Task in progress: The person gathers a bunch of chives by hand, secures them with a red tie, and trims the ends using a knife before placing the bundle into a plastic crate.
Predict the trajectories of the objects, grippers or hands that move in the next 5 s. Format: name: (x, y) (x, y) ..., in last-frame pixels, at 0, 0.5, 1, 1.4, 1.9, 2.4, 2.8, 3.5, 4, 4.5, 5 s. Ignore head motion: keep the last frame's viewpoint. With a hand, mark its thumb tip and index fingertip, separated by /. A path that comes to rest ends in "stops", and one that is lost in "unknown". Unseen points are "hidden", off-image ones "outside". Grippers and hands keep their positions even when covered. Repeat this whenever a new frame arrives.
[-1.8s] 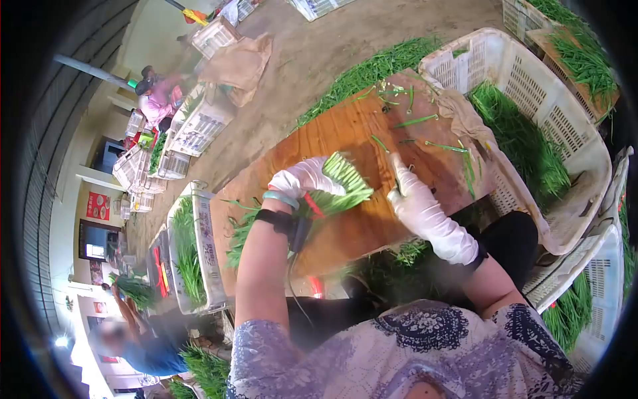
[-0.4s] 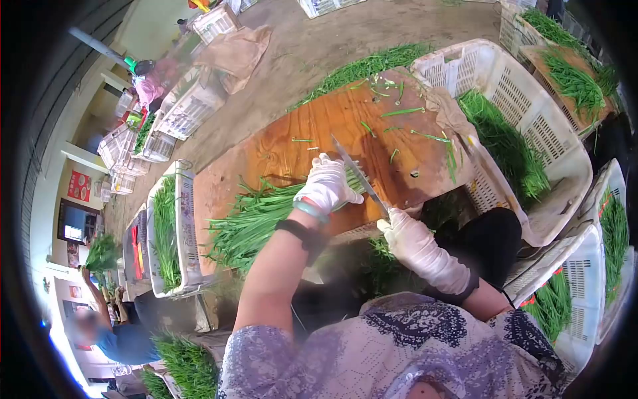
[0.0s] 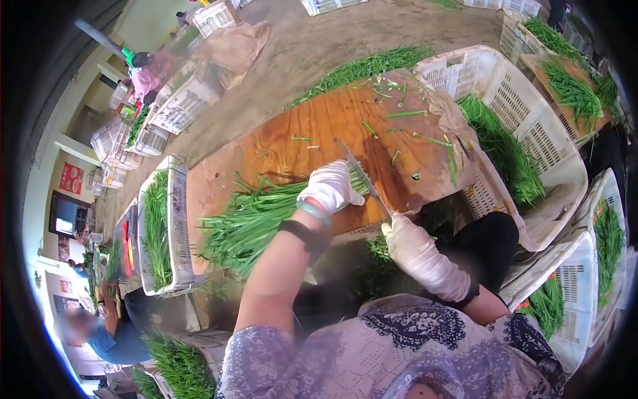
chive bunch with red tie: (274, 207) (275, 212) (275, 210) (274, 213) (263, 196) (200, 197) (188, 220) (203, 229) (313, 247) (294, 201) (296, 205)
black-handled cleaver: (367, 183) (366, 178) (369, 177) (361, 182) (370, 87) (342, 150) (342, 153) (368, 115) stops
left hand: (358, 202)/(346, 172) (358, 199)/(347, 177) (355, 196)/(343, 179) (357, 205)/(342, 179) (341, 197)/(329, 163) (193, 180)/(183, 145) (174, 201)/(167, 171) (188, 207)/(189, 148) (263, 192)/(263, 134) (291, 197)/(295, 145) (305, 204)/(304, 156)
right hand: (385, 228)/(388, 223) (376, 212)/(386, 211) (376, 209)/(386, 207) (377, 212)/(380, 209) (391, 92)/(393, 89) (369, 156)/(354, 145) (365, 154)/(366, 154) (386, 134)/(373, 107) (326, 257)/(314, 175) (378, 223)/(370, 156) (465, 94)/(465, 87)

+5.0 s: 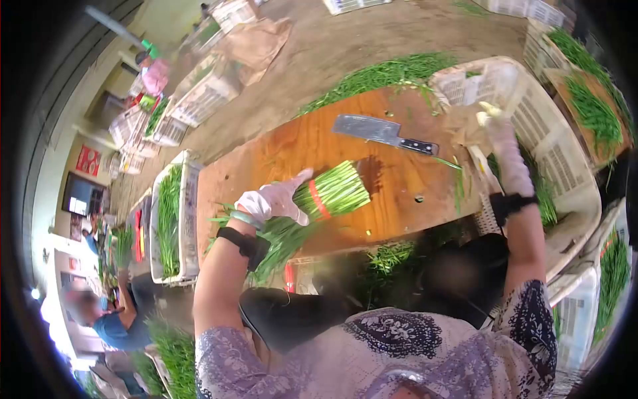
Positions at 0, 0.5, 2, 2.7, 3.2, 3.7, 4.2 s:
chive bunch with red tie: (294, 219) (261, 214) (270, 210) (267, 213) (269, 213) (264, 215) (268, 209)
brown cloth rag: (465, 124) hidden (397, 146) (386, 150) stops
left hand: (302, 220)/(306, 171) (321, 220)/(302, 169) (317, 217)/(300, 173) (311, 215)/(305, 171) (311, 215)/(302, 168) (307, 222)/(297, 164) (332, 215)/(298, 148)
right hand: (480, 113)/(480, 105) (312, 200)/(305, 184) (355, 174)/(347, 171) (348, 185)/(346, 181) (338, 154)/(350, 148) (348, 181)/(353, 179) (384, 135)/(382, 99)

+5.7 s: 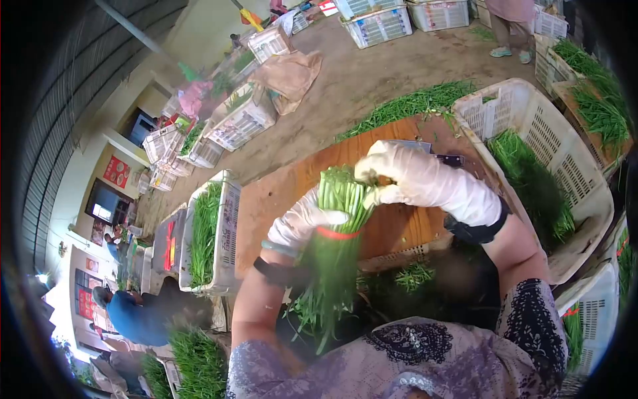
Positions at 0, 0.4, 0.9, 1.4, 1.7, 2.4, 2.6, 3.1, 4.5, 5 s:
chive bunch with red tie: (334, 254) (352, 286) (374, 281) (373, 272) (372, 269) (368, 264) (369, 267) (370, 275) (349, 268) (357, 266)
left hand: (349, 221)/(358, 183) (353, 268)/(376, 224) (372, 241)/(395, 221) (361, 242)/(383, 218) (362, 241)/(380, 215) (370, 233)/(383, 205) (369, 239)/(380, 213) (362, 260)/(388, 222) (345, 256)/(343, 213) (356, 247)/(368, 212)
right hand: (373, 199)/(365, 171) (397, 195)/(382, 181) (389, 205)/(376, 208) (392, 200)/(383, 198) (389, 210)/(376, 188) (380, 220)/(377, 206) (403, 140)/(390, 130) (372, 210)/(360, 211) (392, 276)/(385, 245) (367, 171)/(363, 172)

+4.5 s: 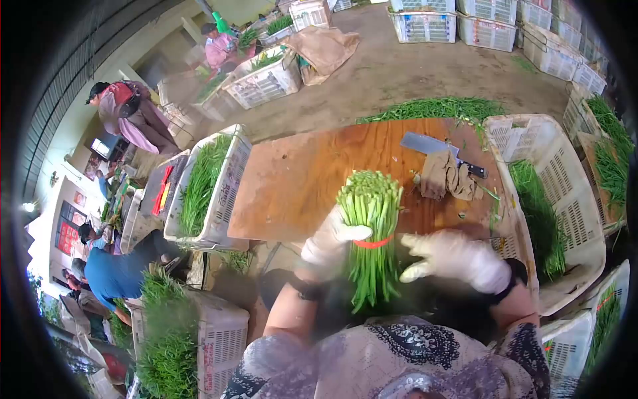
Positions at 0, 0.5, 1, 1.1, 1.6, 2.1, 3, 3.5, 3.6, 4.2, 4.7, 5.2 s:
chive bunch with red tie: (371, 247) (381, 247) (386, 246) (384, 246) (391, 242) (391, 243) (384, 242) (387, 241) (387, 242) (380, 245) (370, 255) (378, 257)
left hand: (374, 233)/(375, 190) (387, 227)/(401, 195) (393, 222)/(405, 197) (393, 222)/(405, 196) (404, 220)/(412, 193) (404, 228)/(409, 191) (386, 218)/(395, 189) (391, 213)/(396, 186) (391, 212)/(395, 187) (388, 216)/(392, 186) (365, 234)/(380, 202) (371, 234)/(391, 200)
right hand: (409, 266)/(407, 233) (412, 154)/(406, 154) (389, 191)/(382, 197) (387, 187)/(379, 192) (401, 198)/(408, 181) (414, 175)/(417, 175) (413, 185)/(403, 186) (407, 198)/(401, 191) (411, 179)/(407, 174) (403, 210)/(402, 206) (397, 189)/(383, 188) (419, 151)/(418, 140)

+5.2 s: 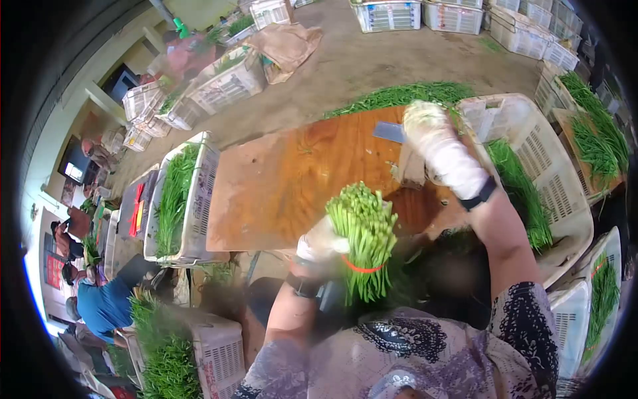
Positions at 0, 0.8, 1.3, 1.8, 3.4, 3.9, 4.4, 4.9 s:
chive bunch with red tie: (366, 259) (344, 217) (334, 225) (307, 219) (264, 181) (263, 241) (267, 249) (272, 242)
left hand: (357, 237)/(372, 197) (314, 193)/(331, 165) (310, 198)/(320, 181) (253, 194)/(271, 178) (215, 204)/(204, 193) (250, 243)/(245, 225) (274, 284)/(277, 271) (272, 262)/(272, 253)
right hand: (396, 143)/(394, 131) (351, 229)/(349, 164) (356, 207)/(345, 196) (404, 240)/(398, 224) (385, 153)/(368, 150) (360, 241)/(349, 243) (347, 252)/(341, 249) (329, 252)/(325, 235)

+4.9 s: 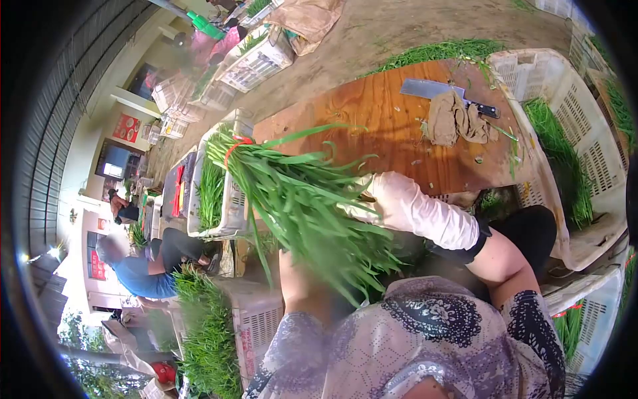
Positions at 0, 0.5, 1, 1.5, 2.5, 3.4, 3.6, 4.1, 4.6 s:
chive bunch with red tie: (299, 204) (302, 199) (287, 215) (301, 203) (298, 169) (324, 205) (338, 213) (351, 203) (381, 197)
left hand: (298, 225)/(300, 215) (281, 194)/(280, 186) (292, 245)/(289, 235) (296, 237)/(291, 227) (258, 191)/(243, 186) (328, 214)/(303, 178) (344, 226)/(315, 181) (367, 219)/(319, 184) (390, 224)/(345, 182)
right hand: (348, 211)/(345, 193) (353, 195)/(349, 190) (381, 128)/(361, 147) (375, 154)/(368, 137) (437, 83)/(435, 69) (383, 196)/(384, 174) (366, 144)/(374, 135) (338, 177)/(335, 156) (434, 60)/(426, 42)

